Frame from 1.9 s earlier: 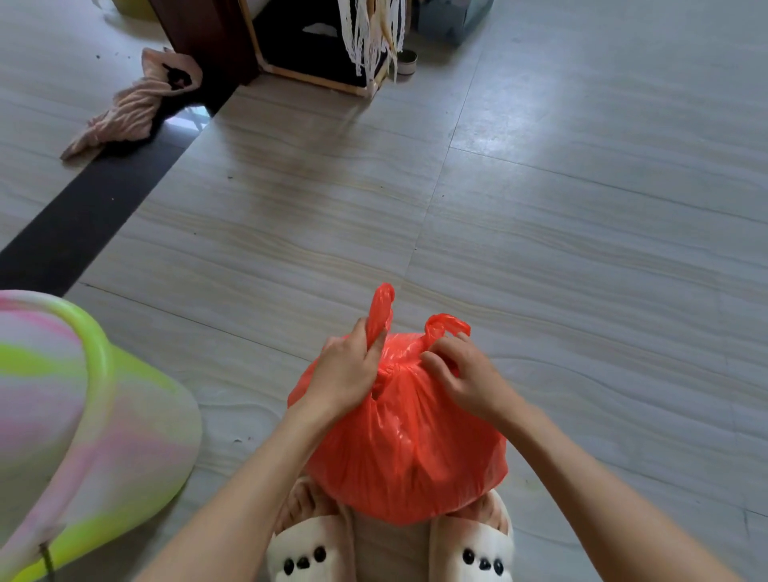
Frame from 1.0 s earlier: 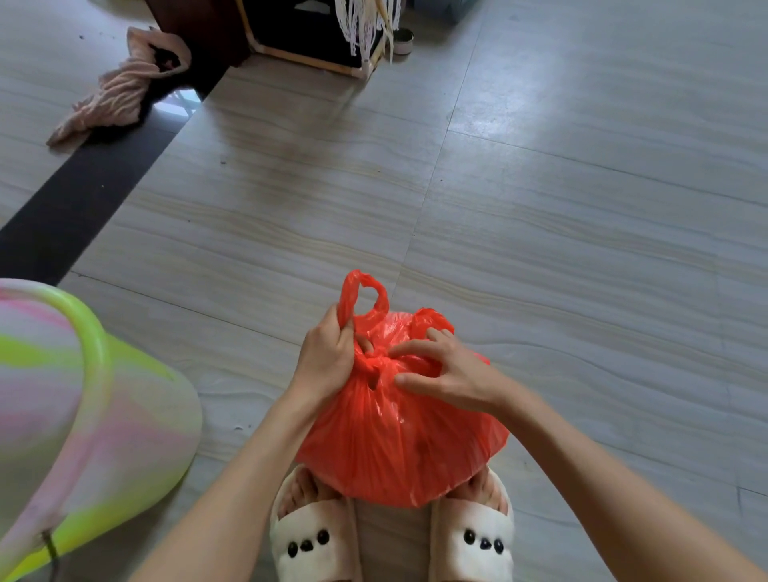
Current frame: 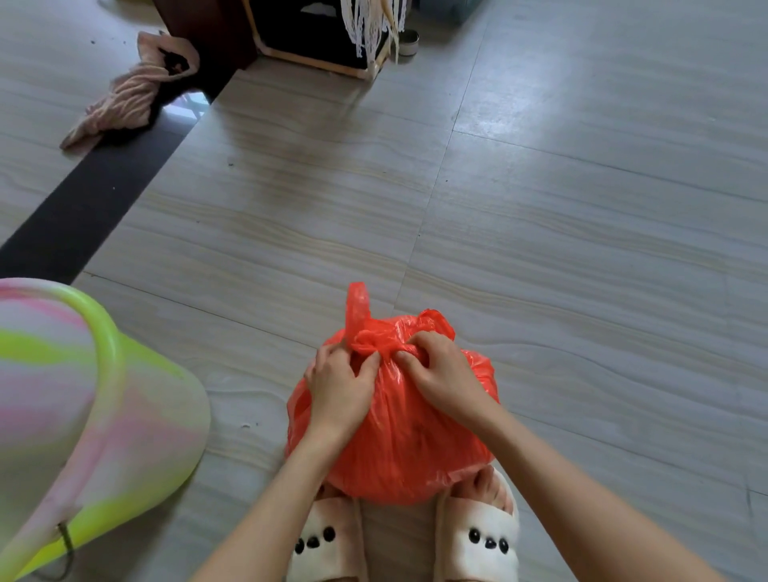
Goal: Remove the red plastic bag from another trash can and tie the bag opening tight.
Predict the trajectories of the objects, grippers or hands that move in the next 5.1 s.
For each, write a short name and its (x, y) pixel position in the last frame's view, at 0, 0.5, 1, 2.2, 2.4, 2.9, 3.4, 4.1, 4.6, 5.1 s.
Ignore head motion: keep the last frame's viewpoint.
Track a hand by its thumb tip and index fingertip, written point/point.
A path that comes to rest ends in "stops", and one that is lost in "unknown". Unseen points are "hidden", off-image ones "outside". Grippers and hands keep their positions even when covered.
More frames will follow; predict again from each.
full red plastic trash bag: (394, 415) (396, 415) (391, 416) (398, 404) (402, 409) (399, 407) (394, 407) (389, 409) (393, 409) (378, 378)
left hand: (377, 353)/(365, 341) (365, 324)/(366, 322) (339, 324)/(345, 329) (400, 309)/(402, 298) (437, 343)/(411, 297) (410, 313)/(411, 333) (385, 308)/(400, 309) (390, 333)/(397, 329) (392, 346)/(400, 346) (346, 325)/(360, 311)
right hand: (394, 350)/(403, 350) (401, 350)/(407, 343) (422, 342)/(420, 340) (466, 290)/(472, 265) (477, 282)/(474, 272) (424, 328)/(408, 308) (441, 349)/(453, 369) (434, 366)/(432, 395) (419, 364)/(409, 340) (407, 353)/(398, 338)

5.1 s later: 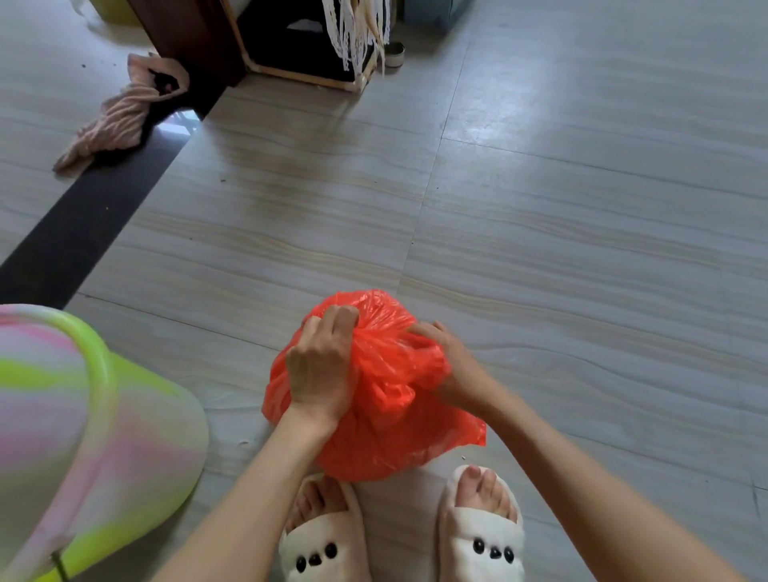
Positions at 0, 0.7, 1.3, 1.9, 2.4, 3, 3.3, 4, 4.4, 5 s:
full red plastic trash bag: (374, 390) (358, 399) (344, 399) (336, 396) (331, 400) (326, 401) (325, 397) (333, 397) (334, 401) (331, 404)
left hand: (340, 338)/(353, 323) (336, 355)/(347, 329) (315, 345)/(333, 321) (298, 351)/(299, 332) (305, 360)/(314, 332) (304, 361)/(309, 350) (281, 356)/(285, 327) (283, 350)/(300, 336) (293, 353)/(292, 339) (304, 364)/(301, 351)
right hand: (403, 363)/(393, 349) (398, 367)/(400, 358) (392, 380)/(358, 360) (369, 398)/(360, 384) (368, 374)/(347, 357) (352, 408)/(332, 392) (345, 401)/(331, 401) (371, 431)/(344, 398) (370, 407)/(354, 388) (373, 400)/(357, 382)

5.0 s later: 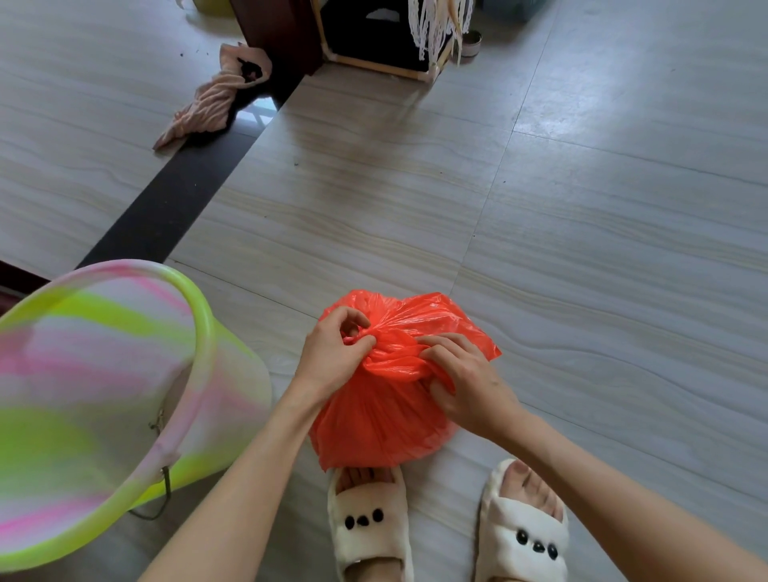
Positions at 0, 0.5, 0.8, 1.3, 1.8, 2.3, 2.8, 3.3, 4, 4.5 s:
left hand: (371, 338)/(370, 325) (363, 335)/(365, 327) (361, 353)/(370, 339) (372, 342)/(371, 339) (373, 340)/(370, 332) (378, 349)/(379, 338) (381, 354)/(382, 346) (380, 354)/(371, 355) (372, 357)/(366, 342) (358, 345)/(332, 359)
right hand: (433, 380)/(419, 361) (448, 363)/(433, 351) (459, 365)/(439, 351) (414, 370)/(389, 317) (416, 370)/(380, 324) (416, 368)/(374, 330) (429, 379)/(397, 343) (437, 377)/(412, 348) (439, 354)/(414, 341) (480, 349)/(466, 346)

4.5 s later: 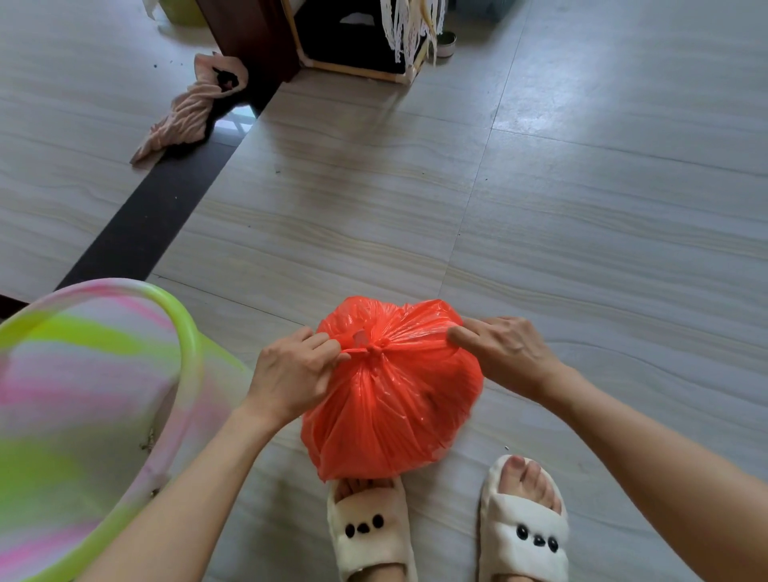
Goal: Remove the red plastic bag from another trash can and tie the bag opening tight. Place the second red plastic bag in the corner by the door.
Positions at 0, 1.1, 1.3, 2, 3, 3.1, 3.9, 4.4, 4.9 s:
full red plastic trash bag: (389, 384) (407, 349) (465, 246) hidden hidden hidden hidden hidden hidden
left hand: (348, 351)/(323, 367) (432, 289)/(406, 299) (508, 177)/(475, 171) unknown
right hand: (470, 348)/(456, 345) (474, 307)/(462, 269) (566, 223)/(562, 161) unknown

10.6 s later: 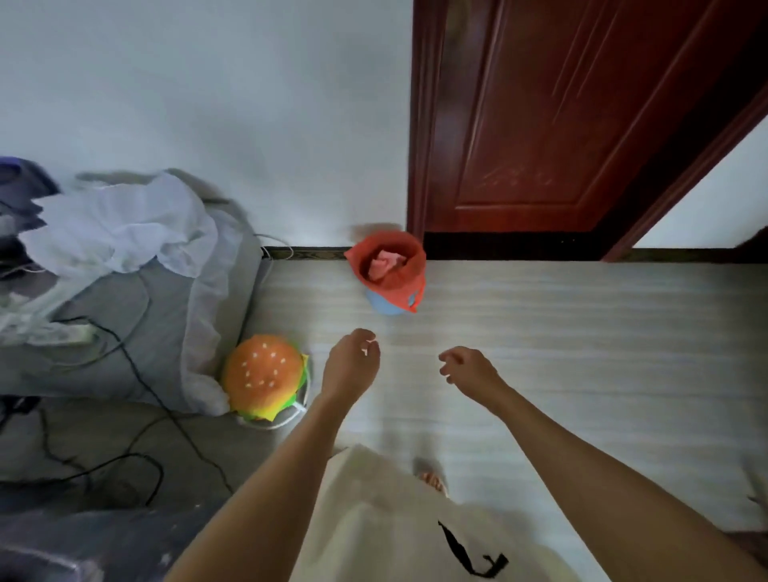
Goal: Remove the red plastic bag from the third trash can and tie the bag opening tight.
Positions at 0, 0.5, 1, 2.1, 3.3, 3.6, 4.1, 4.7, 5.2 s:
red plastic bag with pink trash inside: (389, 268) (389, 268) (389, 268) (385, 264) (358, 266) (358, 268) (346, 264) stops
left hand: (369, 343)/(372, 336) (347, 213)/(352, 214) (356, 201)/(358, 204) (374, 239)/(373, 238) (353, 240)/(354, 240) (345, 250)/(356, 244) (348, 230)/(349, 229) (343, 205)/(343, 203) (343, 207)/(343, 211)
right hand: (449, 359)/(437, 361) (416, 247)/(410, 251) (418, 243)/(416, 244) (411, 265)/(416, 264) (391, 265)/(399, 268) (377, 257)/(388, 266) (373, 252)/(377, 251) (396, 250)/(402, 249) (391, 241)/(396, 241)

